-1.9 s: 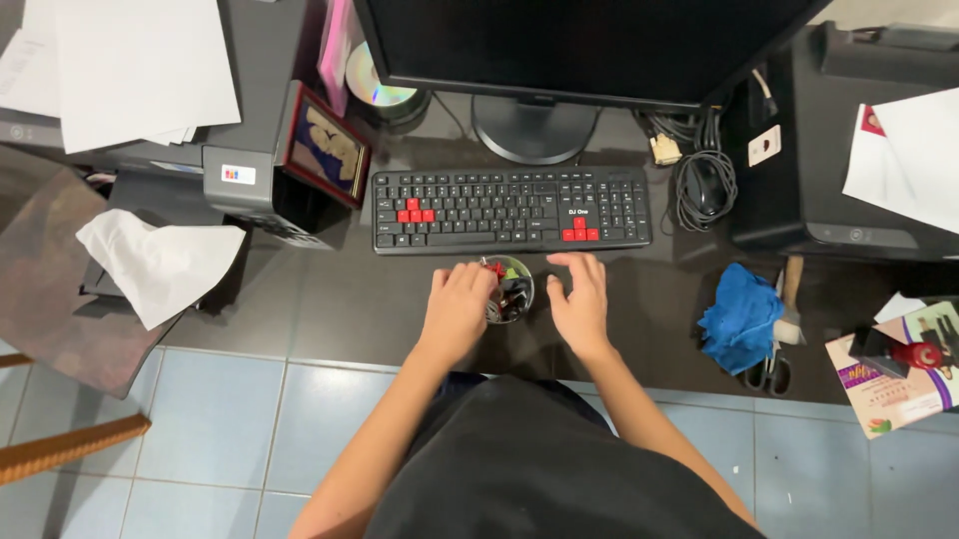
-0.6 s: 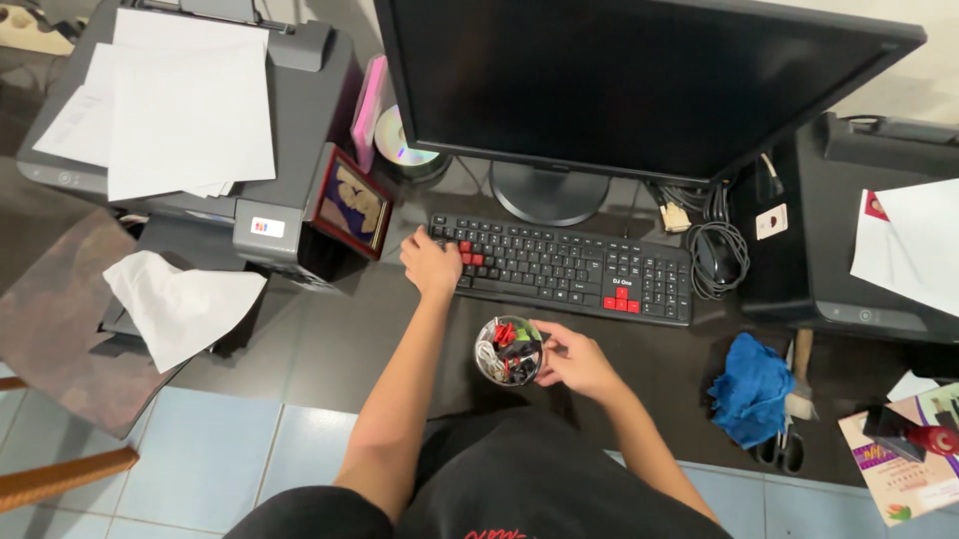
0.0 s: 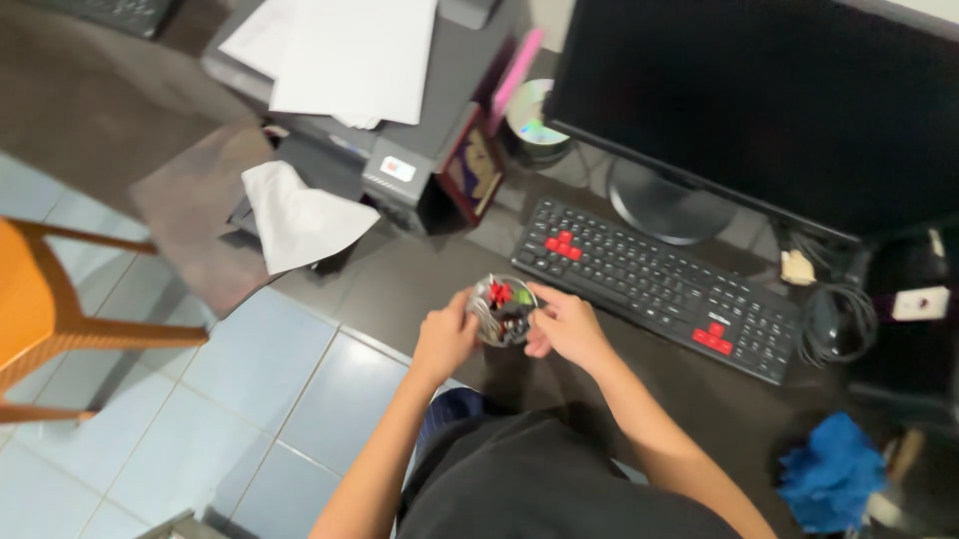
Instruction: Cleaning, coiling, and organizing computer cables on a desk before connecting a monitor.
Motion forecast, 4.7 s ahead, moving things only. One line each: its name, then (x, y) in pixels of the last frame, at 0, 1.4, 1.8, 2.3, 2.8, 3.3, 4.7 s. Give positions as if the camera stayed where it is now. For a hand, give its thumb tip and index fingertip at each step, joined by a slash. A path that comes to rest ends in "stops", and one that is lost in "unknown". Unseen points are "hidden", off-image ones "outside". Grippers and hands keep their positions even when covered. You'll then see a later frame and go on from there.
clear plastic cup of clips and cords: (502, 311) (453, 237) stops
black keyboard with red keys: (655, 290) (655, 290) (655, 290) (619, 268) (653, 280) stops
black mouse with coiled cord: (836, 320) (836, 320) (836, 320) (836, 320) (850, 318) (831, 315) (682, 292)
crumpled white tissue: (300, 219) (242, 201) (280, 206) stops
left hand: (475, 319)/(476, 296) (300, 215)/(277, 182) (497, 277)/(516, 243) (529, 239)/(505, 212) (586, 257)/(588, 216) (697, 323)/(720, 284) (700, 286)/(681, 279)
right hand: (534, 317)/(527, 290) (574, 334)/(569, 326) (695, 338)/(696, 328) (730, 340)/(747, 336) (859, 306)/(883, 309) (788, 320)/(845, 302) (681, 305)/(707, 271)

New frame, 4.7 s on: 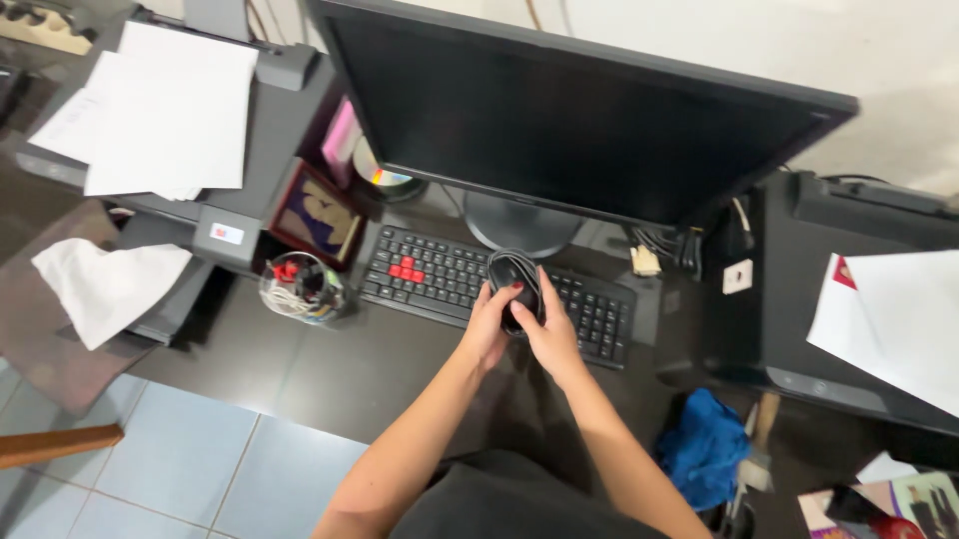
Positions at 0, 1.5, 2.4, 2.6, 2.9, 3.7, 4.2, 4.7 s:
black mouse with coiled cord: (514, 289) (449, 197) (459, 179) (458, 190) (458, 186) (406, 199) (395, 206) (396, 205)
left hand: (522, 281)/(513, 277) (417, 275)/(411, 260) (400, 251)/(390, 231) (404, 249)/(395, 231) (407, 246)/(399, 230) (403, 280)/(375, 253) (414, 279)/(392, 255) (390, 302)/(379, 266)
right hand: (510, 302)/(536, 265) (445, 186)/(465, 184) (451, 220)/(454, 224) (452, 220)/(456, 225) (453, 221)/(460, 226) (406, 212)/(437, 203) (394, 209)/(427, 194) (400, 210)/(422, 202)

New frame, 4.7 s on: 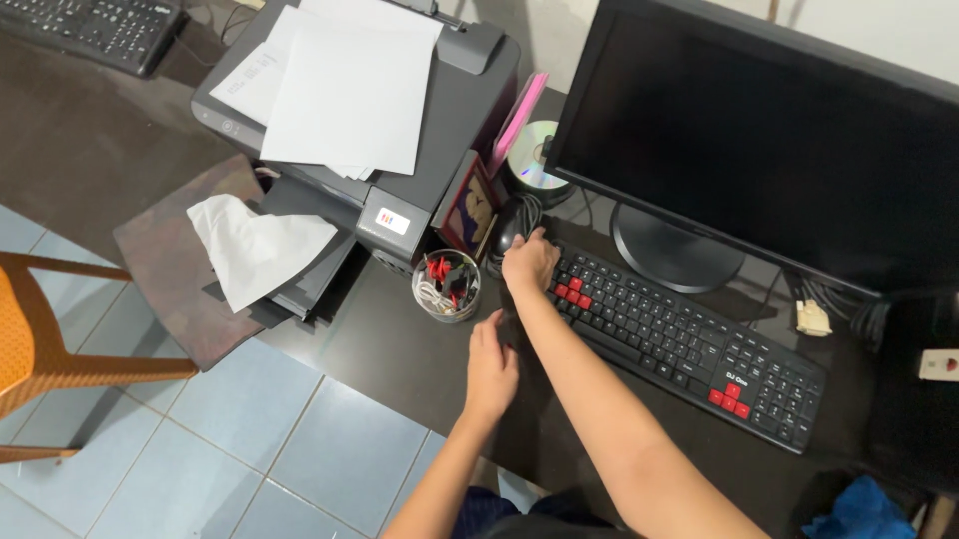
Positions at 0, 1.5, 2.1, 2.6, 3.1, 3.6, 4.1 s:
black keyboard with red keys: (677, 344) (684, 361) (678, 337) (659, 301) stops
blue cleaning cloth: (862, 514) (862, 514) (862, 514) (829, 515) (701, 415) (394, 416) (539, 444)
left hand: (507, 353)/(502, 308) (554, 306)/(513, 276) (560, 302)/(525, 268) (586, 351)/(577, 309) (477, 409)/(457, 370) (325, 492)/(294, 457) (362, 440)/(341, 406)
right hand: (518, 234)/(541, 227) (826, 401)/(830, 403) (804, 387)/(819, 385) (807, 505)/(856, 491) (670, 408)/(719, 404) (403, 461)/(387, 436) (542, 463)/(547, 428)

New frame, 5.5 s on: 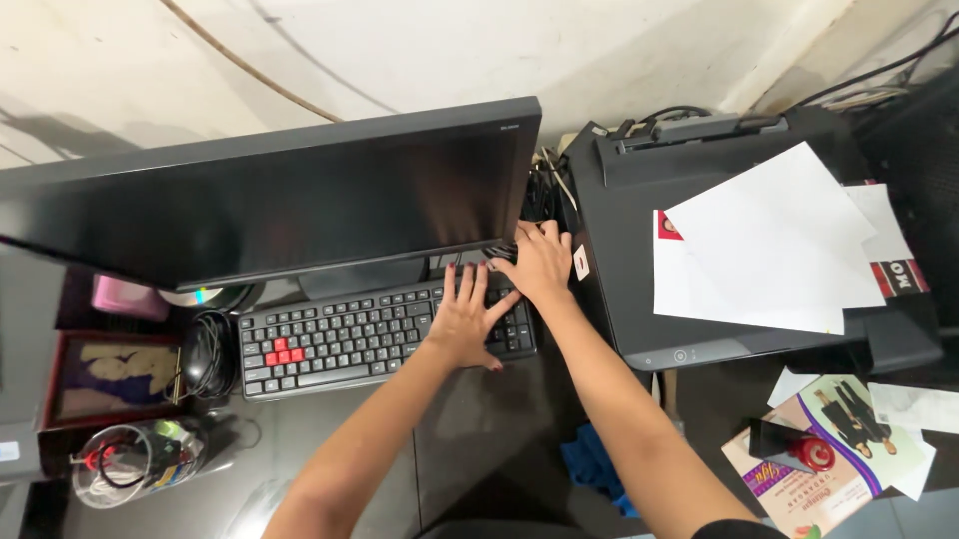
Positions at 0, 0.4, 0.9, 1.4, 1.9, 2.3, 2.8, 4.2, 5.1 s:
black monitor cable with beige connectors: (517, 243) (521, 237) (524, 244) (528, 244) (524, 243) (527, 234) (536, 227) (532, 231) (528, 251)
left hand: (496, 372)/(513, 294) (492, 371)/(510, 297) (497, 288)/(494, 267) (520, 262)/(494, 252) (525, 259)/(495, 251) (516, 243)/(511, 251) (511, 231)/(508, 245) (518, 255)/(526, 258) (246, 379)/(228, 367)
right hand: (492, 261)/(512, 232) (496, 257)/(519, 240) (529, 246)/(521, 218) (535, 236)/(531, 235) (528, 243)/(526, 231) (532, 235)/(530, 235) (540, 240)/(531, 227) (546, 241)/(544, 201) (508, 294)/(526, 285)

